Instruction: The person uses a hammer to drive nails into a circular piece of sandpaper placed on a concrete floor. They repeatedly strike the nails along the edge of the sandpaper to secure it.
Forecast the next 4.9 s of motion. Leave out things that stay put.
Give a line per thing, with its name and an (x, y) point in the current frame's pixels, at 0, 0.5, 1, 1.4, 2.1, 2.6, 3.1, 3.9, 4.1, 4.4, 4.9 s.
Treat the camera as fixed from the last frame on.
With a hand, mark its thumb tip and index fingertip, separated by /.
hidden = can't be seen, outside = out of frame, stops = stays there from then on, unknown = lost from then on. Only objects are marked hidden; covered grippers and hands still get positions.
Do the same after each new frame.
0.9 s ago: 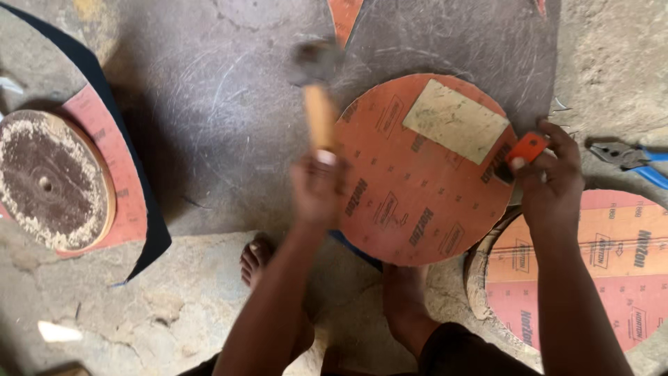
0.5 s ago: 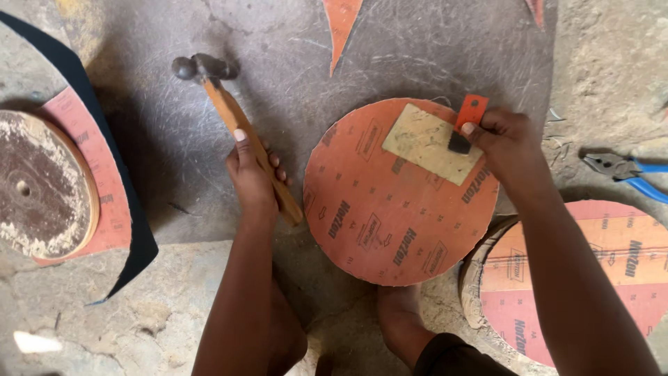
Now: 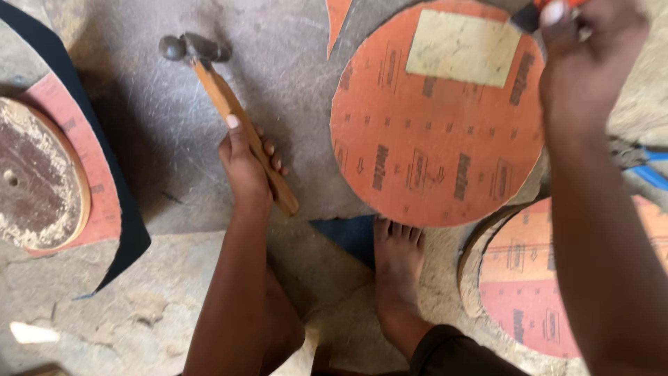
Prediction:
ball-peen hammer with wooden handle: (229, 110) (221, 105) (222, 114) (219, 107) (220, 110) (220, 109) (385, 156) (388, 170) (370, 139) (344, 157) (314, 146)
small orange and black cutting blade: (543, 8) (449, 99) (437, 101) (434, 94) (432, 100) (425, 98) (424, 99) (422, 101) (422, 101) (424, 117) (498, 74)
left hand: (227, 114)/(258, 132) (222, 116)/(251, 133) (220, 116)/(251, 134) (218, 116)/(251, 134) (217, 116)/(251, 134) (220, 122)/(249, 136) (362, 180)/(364, 199) (382, 174)/(378, 195) (357, 158)/(371, 195) (332, 166)/(350, 190) (307, 157)/(323, 184)
right hand: (542, 26)/(537, 27) (453, 104)/(449, 96) (435, 104)/(437, 96) (430, 105)/(433, 98) (424, 106)/(428, 98) (420, 103)/(424, 96) (427, 110)/(426, 106) (427, 114)/(433, 101) (426, 108)/(424, 104) (430, 116)/(428, 113) (482, 85)/(477, 85)

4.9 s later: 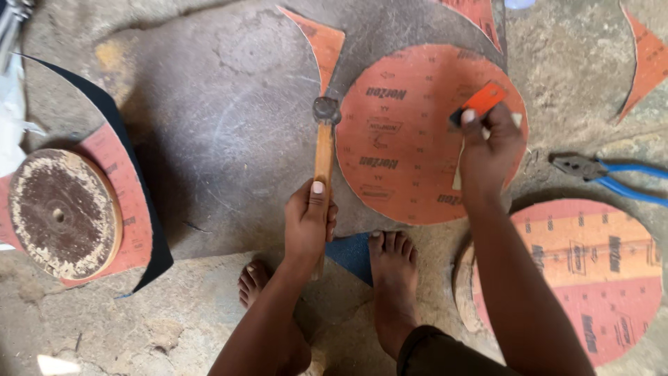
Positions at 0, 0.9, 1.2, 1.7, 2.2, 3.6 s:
ball-peen hammer with wooden handle: (323, 169) (346, 172) (346, 170) (348, 169) (411, 170) (332, 164)
small orange and black cutting blade: (478, 104) (431, 106) (433, 108) (425, 115) hidden (451, 129)
orange sandpaper disc with pale label: (431, 134) (420, 125) (420, 125) (420, 125) (420, 125) (410, 153)
left hand: (317, 179)/(331, 202) (342, 179)/(349, 199) (341, 178)/(347, 200) (344, 175)/(352, 197) (401, 204)/(400, 180) (330, 173)/(345, 191)
right hand: (465, 114)/(460, 114) (429, 115)/(433, 109) (429, 116)/(433, 111) (425, 120)/(423, 115) (431, 120)/(434, 116) (451, 135)/(446, 127)

